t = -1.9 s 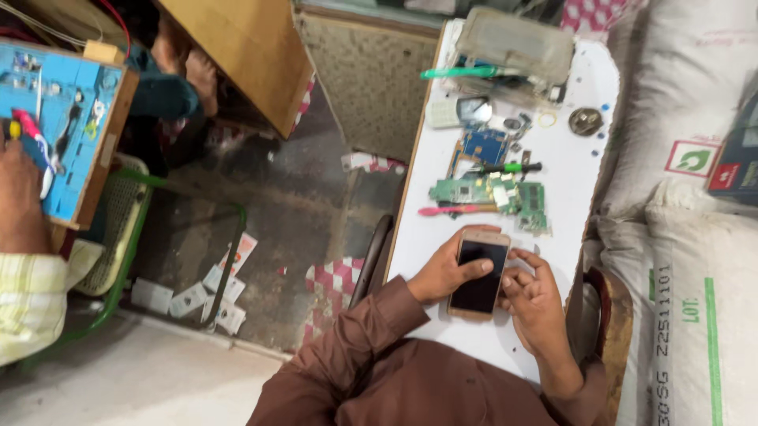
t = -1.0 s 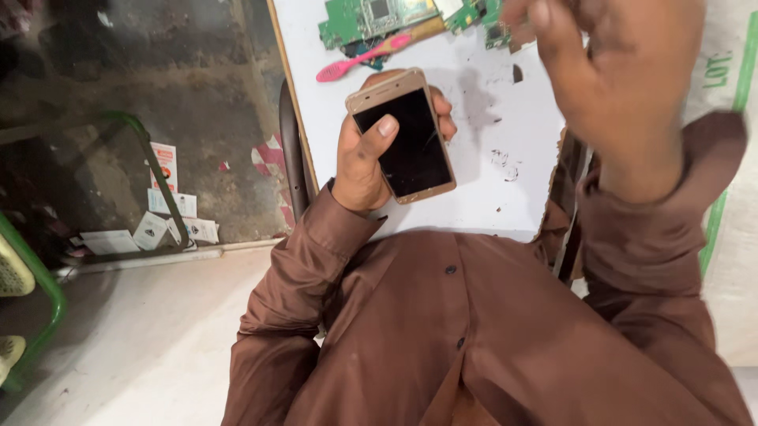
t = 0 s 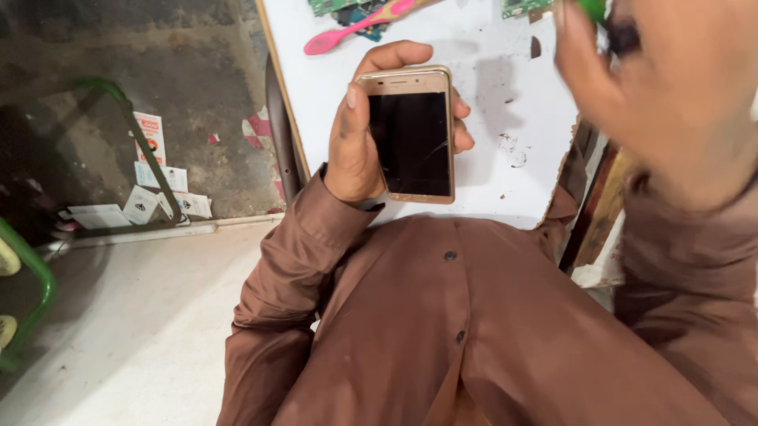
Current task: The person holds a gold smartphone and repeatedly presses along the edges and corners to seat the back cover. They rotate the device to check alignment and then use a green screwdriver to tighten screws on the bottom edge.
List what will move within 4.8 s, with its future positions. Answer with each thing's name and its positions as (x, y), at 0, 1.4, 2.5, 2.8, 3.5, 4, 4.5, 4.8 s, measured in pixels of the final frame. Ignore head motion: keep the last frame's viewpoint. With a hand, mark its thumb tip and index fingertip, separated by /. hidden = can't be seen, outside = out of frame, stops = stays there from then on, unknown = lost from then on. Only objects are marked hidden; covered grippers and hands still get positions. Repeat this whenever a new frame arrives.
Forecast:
gold smartphone: (410, 135) (437, 127) (435, 137) (442, 150) (432, 165) (432, 155) (434, 165) (428, 171)
green and black screwdriver: hidden (522, 122) (548, 144) (541, 165) (544, 191) (543, 200) (537, 213) (531, 218)
left hand: (345, 96)/(421, 62) (394, 90)/(437, 66) (386, 118)/(431, 107) (399, 138)/(443, 117) (406, 192)/(439, 139) (443, 207)/(425, 117) (472, 198)/(421, 138) (471, 192)/(418, 152)

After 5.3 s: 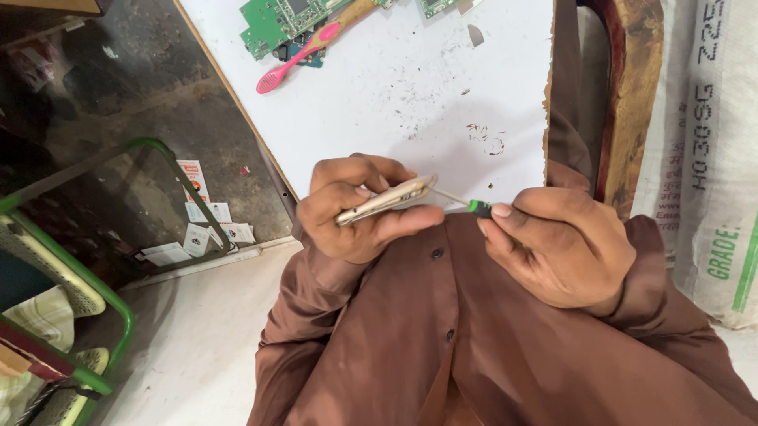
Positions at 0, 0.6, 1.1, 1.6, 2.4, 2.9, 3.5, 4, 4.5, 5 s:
gold smartphone: (386, 200) (368, 197) (379, 180) (378, 186) (371, 172) (373, 175) (377, 196) (385, 203) (394, 197) (396, 199)
green and black screwdriver: (494, 213) (495, 220) (485, 197) (505, 208) (489, 206) (480, 200) (500, 209) (497, 231) (504, 220) (500, 218)
left hand: (435, 222)/(369, 196) (409, 245)/(351, 171) (432, 210)/(362, 177) (416, 235)/(354, 163) (428, 195)/(342, 158) (426, 193)/(349, 172) (424, 238)/(354, 172) (431, 255)/(366, 170) (449, 226)/(370, 172) (453, 229)/(364, 156)
right hand: (479, 207)/(505, 204) (485, 224)/(506, 204) (477, 197)/(493, 183) (499, 209)/(511, 185) (482, 199)/(497, 190) (478, 202)/(488, 189) (489, 209)/(503, 189) (485, 227)/(498, 211) (490, 214)/(508, 201) (478, 222)/(491, 193)

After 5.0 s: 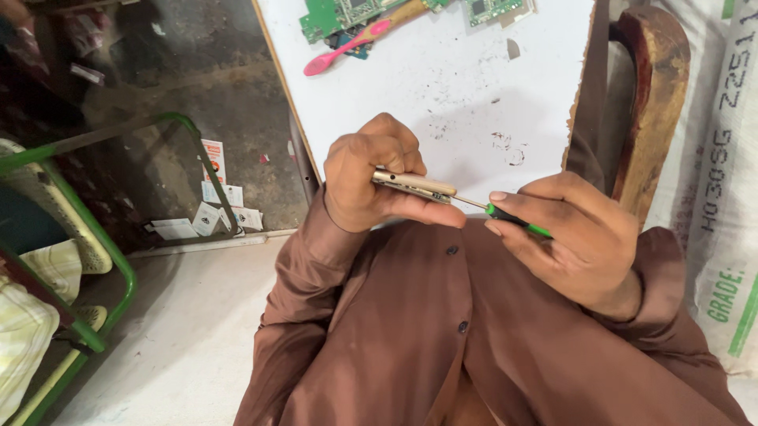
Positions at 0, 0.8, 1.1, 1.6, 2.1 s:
gold smartphone: (413, 186) (411, 151) (404, 145) (397, 132) (391, 121)
green and black screwdriver: (508, 218) (507, 198) (497, 192) (506, 181) (523, 188)
left hand: (462, 223)/(390, 140) (451, 190)/(395, 122) (446, 176)/(379, 122) (437, 152)/(364, 115) (421, 109)/(351, 97)
right hand: (487, 220)/(503, 192) (491, 200)/(502, 174) (478, 187)/(496, 163) (492, 187)/(489, 148) (523, 185)/(505, 156)

